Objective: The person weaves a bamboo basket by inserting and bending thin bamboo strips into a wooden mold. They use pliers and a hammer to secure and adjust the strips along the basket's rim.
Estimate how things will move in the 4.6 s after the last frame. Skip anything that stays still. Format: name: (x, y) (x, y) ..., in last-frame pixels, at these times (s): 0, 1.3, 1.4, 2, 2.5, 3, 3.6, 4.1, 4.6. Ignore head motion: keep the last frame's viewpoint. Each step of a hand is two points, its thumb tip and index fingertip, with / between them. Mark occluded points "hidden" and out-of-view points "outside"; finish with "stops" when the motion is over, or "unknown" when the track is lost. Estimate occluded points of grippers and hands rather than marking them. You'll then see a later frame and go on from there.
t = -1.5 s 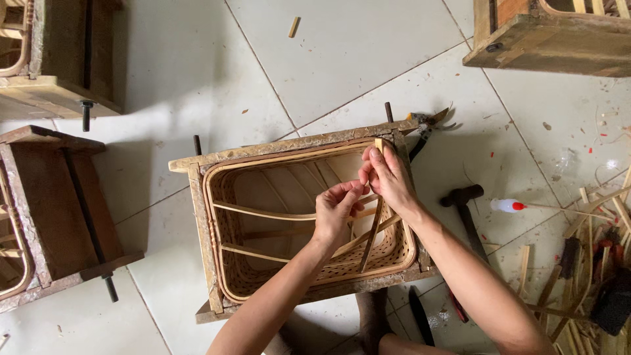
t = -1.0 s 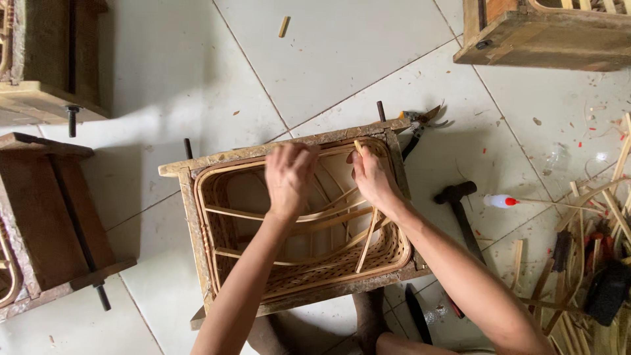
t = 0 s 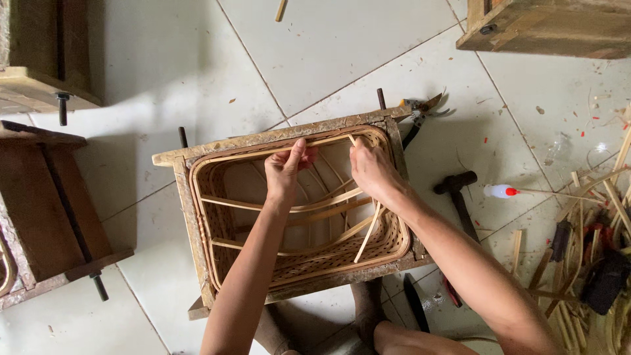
thin bamboo strip: (378, 207) (369, 193) stops
left hand: (302, 138)/(312, 145) (300, 141)/(308, 153) (295, 154)/(290, 154) (284, 150)/(287, 143) (267, 137)/(271, 137) (298, 283)/(282, 264) (320, 290)/(317, 263) (297, 199)/(288, 180) (293, 142)/(293, 135)
right hand: (352, 145)/(352, 152) (325, 145)/(325, 119) (310, 153)/(302, 119) (311, 145)/(299, 124) (413, 173)/(407, 155) (530, 228)/(539, 225) (334, 133)/(323, 135) (313, 140)/(303, 131) (307, 150)/(309, 142)

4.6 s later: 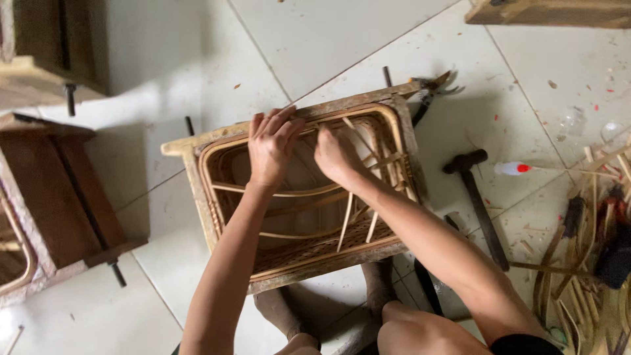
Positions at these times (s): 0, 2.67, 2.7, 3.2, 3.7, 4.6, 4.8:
thin bamboo strip: hidden hidden hidden hidden hidden (408, 178) (324, 189)
right hand: (314, 134)/(316, 126) (521, 279)/(528, 281) (522, 282)/(529, 284) (497, 291)/(496, 285) (570, 189)/(573, 177) (408, 115)/(416, 87) (307, 118)/(302, 122)

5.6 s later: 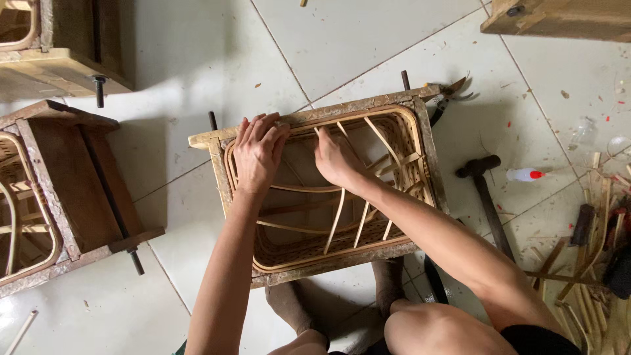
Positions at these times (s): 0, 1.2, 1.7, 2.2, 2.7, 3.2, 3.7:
flat bamboo strip: hidden hidden hidden hidden (573, 191) (345, 176) (337, 155)
right hand: (307, 124)/(315, 89) (522, 195)/(523, 191) (598, 265)/(597, 263) (592, 209)/(597, 204) outside/(608, 109) (344, 103)/(330, 105) (326, 95)/(319, 96)

